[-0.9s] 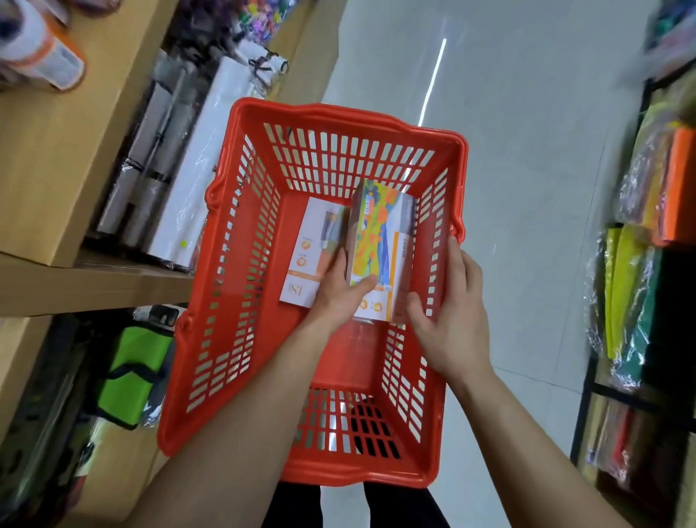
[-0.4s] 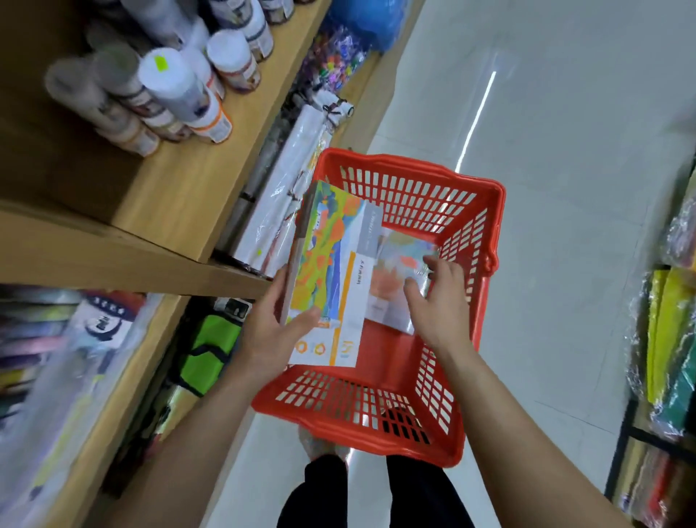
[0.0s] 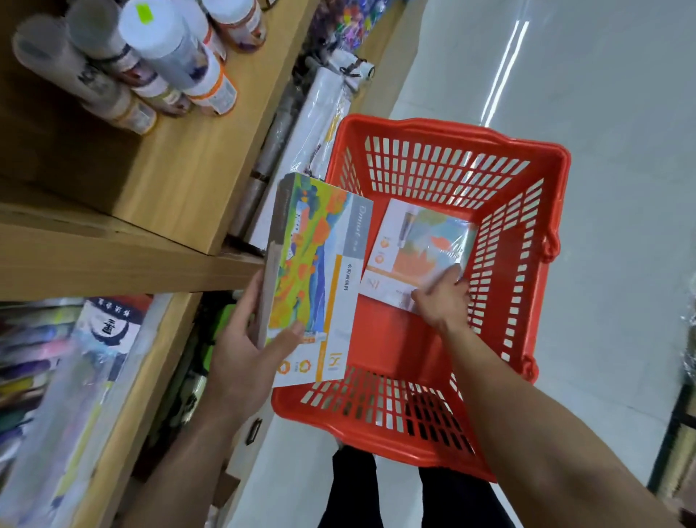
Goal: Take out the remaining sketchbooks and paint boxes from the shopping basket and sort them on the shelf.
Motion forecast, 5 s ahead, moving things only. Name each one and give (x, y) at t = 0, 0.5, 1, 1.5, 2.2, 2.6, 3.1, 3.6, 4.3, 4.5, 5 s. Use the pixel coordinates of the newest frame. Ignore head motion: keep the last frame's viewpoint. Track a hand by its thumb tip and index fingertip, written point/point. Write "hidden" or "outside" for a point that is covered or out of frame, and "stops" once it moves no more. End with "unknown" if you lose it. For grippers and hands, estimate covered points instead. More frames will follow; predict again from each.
narrow paint boxes with yellow-green landscape art: (314, 281) (327, 285) (317, 302) hidden hidden hidden hidden hidden hidden hidden hidden
wide flat paint box with orange and teal art: (418, 256) (405, 250) (435, 242) hidden hidden hidden hidden hidden hidden hidden hidden
left hand: (302, 325)/(266, 268) (312, 332)/(281, 276) (307, 345)/(262, 290) unknown
right hand: (413, 295)/(457, 273) (412, 264)/(431, 254) (449, 251)/(469, 222) unknown

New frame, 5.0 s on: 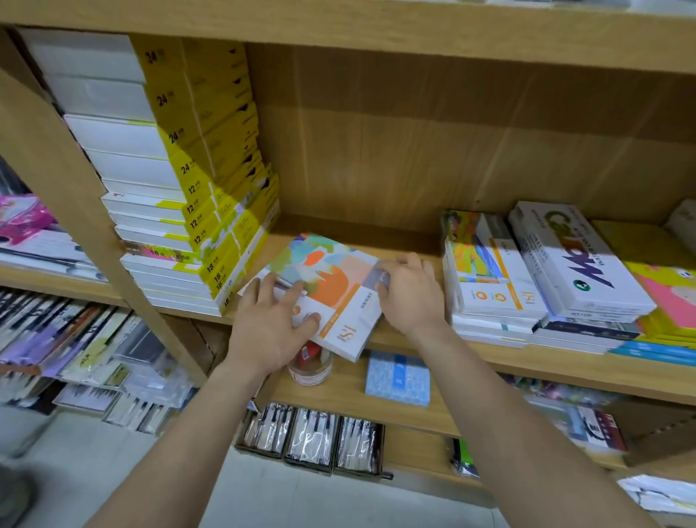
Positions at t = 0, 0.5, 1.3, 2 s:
wide flat paint box with orange and teal art: (321, 292) (321, 291) (344, 256) (354, 257)
left hand: (315, 312)/(298, 287) (308, 353)/(307, 334) (367, 298)/(355, 275) (475, 324)/(475, 257)
right hand: (384, 281)/(381, 263) (370, 293)/(372, 271) (380, 265)/(377, 256) (589, 327)/(616, 298)

